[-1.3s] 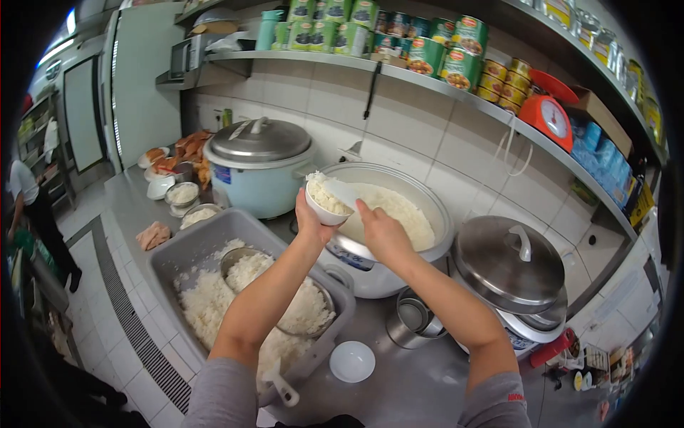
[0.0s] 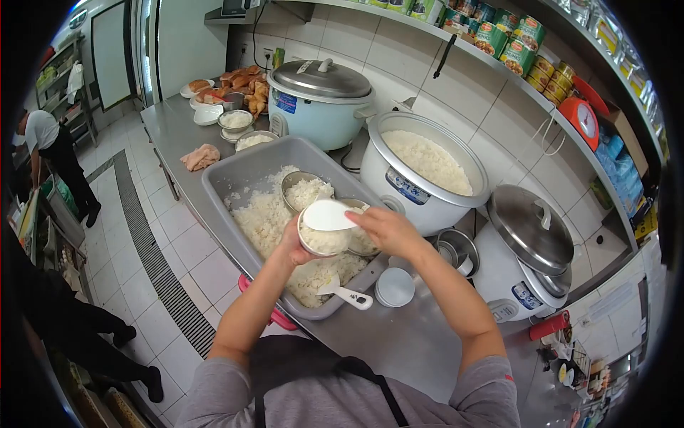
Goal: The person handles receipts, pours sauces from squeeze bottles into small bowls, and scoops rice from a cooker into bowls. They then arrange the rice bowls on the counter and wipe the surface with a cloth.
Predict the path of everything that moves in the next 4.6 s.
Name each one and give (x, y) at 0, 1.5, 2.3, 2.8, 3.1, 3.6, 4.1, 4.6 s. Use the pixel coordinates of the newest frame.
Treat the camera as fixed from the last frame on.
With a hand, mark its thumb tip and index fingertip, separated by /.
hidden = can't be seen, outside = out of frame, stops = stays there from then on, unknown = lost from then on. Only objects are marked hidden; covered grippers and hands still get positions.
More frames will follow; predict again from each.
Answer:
small white bowl: (324, 232) (312, 226) (310, 228) (318, 231) (412, 291) (471, 373) (505, 387) (551, 387)
white plastic rice paddle: (342, 217) (362, 237) (338, 230) (407, 212) (467, 288) (494, 391) (516, 406) (546, 396)
left hand: (307, 206)/(333, 210) (291, 209)/(315, 202) (294, 210)/(320, 206) (298, 215)/(325, 211) (376, 267)/(408, 258) (472, 360)/(479, 365) (487, 353)/(486, 352) (421, 302)/(406, 302)
right hand: (368, 231)/(348, 214) (385, 248)/(372, 232) (364, 237)/(348, 222) (385, 226)/(381, 217) (457, 295)/(438, 287) (491, 386)/(482, 383) (515, 399)/(509, 399) (543, 391)/(540, 390)

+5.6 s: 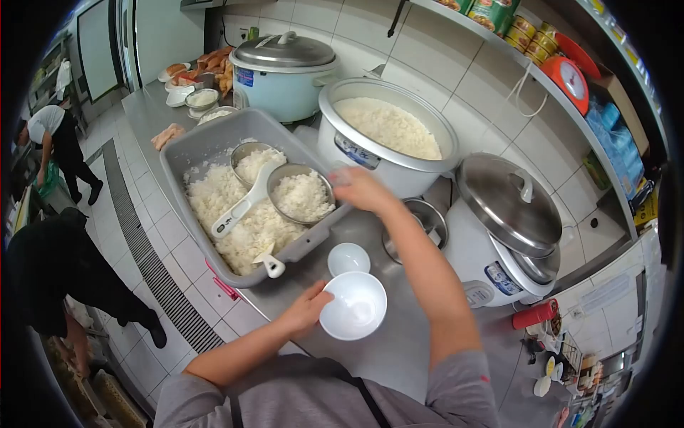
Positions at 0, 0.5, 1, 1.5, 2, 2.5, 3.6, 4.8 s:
small white bowl: (353, 306) (223, 224) (237, 158) (240, 159) (287, 100) (374, 92) (353, 90) (375, 94)
white plastic rice paddle: (324, 166) (316, 158) (383, 103) (367, 109) (369, 121) (395, 78) (407, 109) (405, 95)
left hand: (331, 294)/(336, 287) (181, 193)/(228, 192) (214, 149)/(240, 144) (215, 148)/(243, 145) (261, 86)/(289, 88) (353, 72)/(371, 86) (337, 71)/(354, 83) (355, 77)/(374, 84)
right hand: (336, 193)/(342, 186) (326, 170)/(326, 158) (390, 106)/(386, 97) (370, 113)/(367, 104) (371, 126)/(370, 129) (408, 86)/(404, 73) (410, 116)/(412, 120) (416, 114)/(412, 101)

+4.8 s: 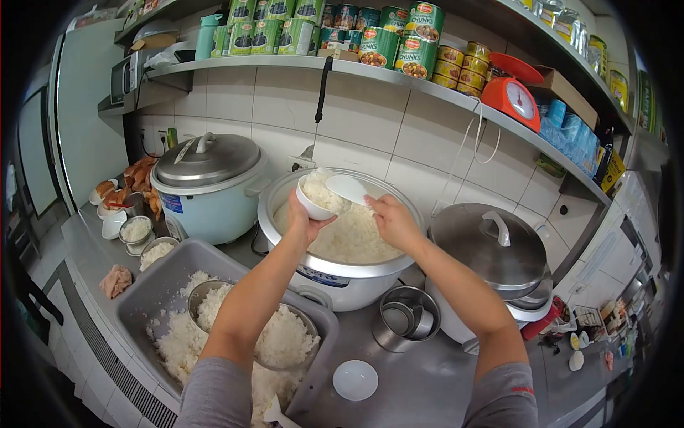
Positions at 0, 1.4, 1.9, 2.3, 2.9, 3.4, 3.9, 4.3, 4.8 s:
small white bowl: (320, 198) (218, 322) (228, 342) (229, 348) (213, 326) (216, 325) (215, 329) (209, 327) (216, 336)
white plastic rice paddle: (357, 196) (234, 327) (249, 310) (236, 331) (260, 316) (235, 360) (226, 339) (222, 336) (231, 351)
left hand: (294, 187)/(315, 187) (189, 308)/(212, 296) (197, 321)/(224, 317) (203, 322)/(227, 319) (185, 321)/(210, 306) (189, 320)/(214, 307) (187, 320)/(214, 309) (182, 323)/(202, 307) (186, 321)/(209, 309)
right hand: (376, 215)/(367, 200) (266, 348)/(251, 327) (278, 334)/(261, 318) (270, 340)/(250, 327) (262, 346)/(256, 328) (268, 359)/(245, 359) (268, 339)/(238, 341) (251, 357)/(231, 335) (268, 363)/(240, 350)

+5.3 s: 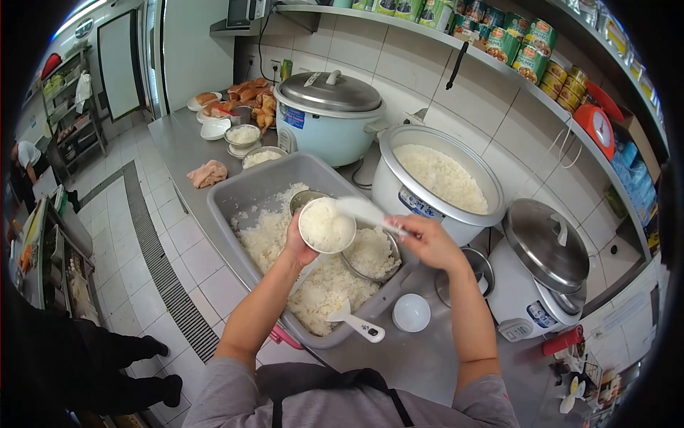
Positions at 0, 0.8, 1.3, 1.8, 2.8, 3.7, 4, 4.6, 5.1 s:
small white bowl: (327, 225) (327, 227) (325, 228) (378, 249) (519, 414) (564, 397) stops
small white bowl: (411, 312) (411, 312) (411, 312) (411, 312) (411, 312) (427, 331) (425, 342) (314, 202) (315, 201)
white plastic rice paddle: (374, 217) (365, 190) (342, 223) (445, 251) outside (561, 382) (557, 228) (444, 153) (440, 164)
left hand: (304, 207)/(329, 202) (303, 206)/(329, 203) (303, 206)/(328, 205) (355, 234)/(390, 227) (465, 365)/(465, 358) (420, 340)/(426, 332) (403, 341)/(427, 322) (289, 195)/(313, 189) (288, 191)/(317, 185)
right hand: (400, 236)/(387, 217) (391, 212)/(384, 190) (372, 229)/(361, 215) (439, 267)/(441, 244) (527, 423)/(521, 423) (554, 386)/(554, 383) (561, 249)/(565, 233) (452, 153)/(446, 147) (446, 168)/(441, 161)

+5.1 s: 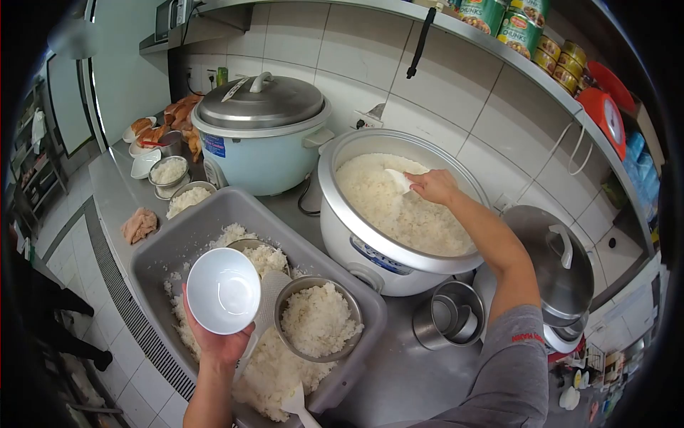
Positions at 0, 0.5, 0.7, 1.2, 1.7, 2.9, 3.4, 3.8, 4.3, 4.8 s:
small white bowl: (223, 290) (251, 284) (297, 214) (408, 172) (373, 158) (395, 167) (401, 175) (402, 180) (405, 170) (368, 186)
white plastic rice paddle: (406, 182) (395, 226) (416, 229) (443, 169) (412, 204) (444, 165) (459, 177) (439, 180) (442, 184) (405, 213)
left hand: (185, 285)/(221, 267) (200, 271)/(251, 256) (247, 197)/(297, 194) (382, 153)/(397, 162) (350, 136)/(367, 149) (369, 146)/(388, 157) (379, 153)/(394, 164) (374, 156)/(398, 165) (382, 153)/(406, 155) (332, 177)/(361, 160)
right hand: (415, 187)/(407, 178) (405, 231)/(395, 218) (418, 236)/(418, 234) (452, 179)/(447, 167) (425, 209)/(418, 196) (453, 176)/(453, 172) (469, 198)/(461, 176) (462, 204)/(449, 181) (448, 213)/(448, 185) (402, 256)/(419, 221)

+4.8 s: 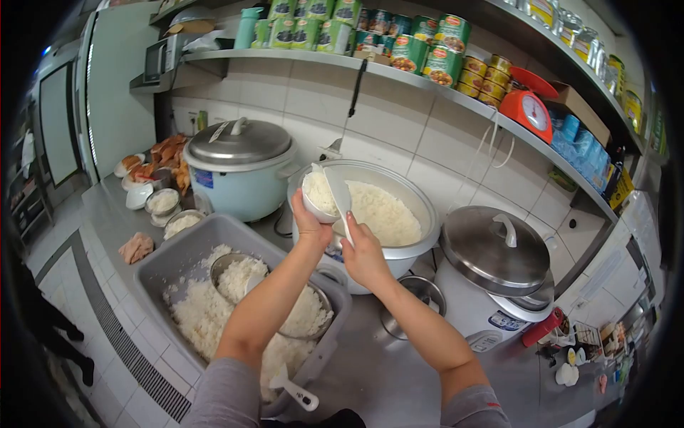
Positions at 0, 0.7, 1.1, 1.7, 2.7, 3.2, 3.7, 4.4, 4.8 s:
small white bowl: (322, 197) (265, 293) (280, 313) (267, 298) (246, 290) (234, 281) stops
white plastic rice paddle: (343, 207) (333, 292) (296, 303) (295, 272) (285, 288) (335, 305) (310, 346) stops
stainless steel rice cooker lid: (496, 248) (496, 248) (496, 248) (496, 248) (496, 248) (496, 248) (496, 248) (484, 260) (373, 206)
left hand: (295, 191)/(315, 179) (235, 281)/(261, 271) (258, 285)/(280, 286) (244, 283)/(267, 275) (225, 281)/(248, 268) (206, 272)/(232, 260) (203, 272)/(227, 259) stops
right hand: (346, 238)/(355, 212) (324, 319)/(316, 294) (328, 308)/(305, 296) (324, 296)/(302, 280) (319, 307)/(292, 294) (367, 315)/(340, 310) (363, 294)/(357, 276) (519, 233)/(522, 219) (387, 173)/(391, 165)

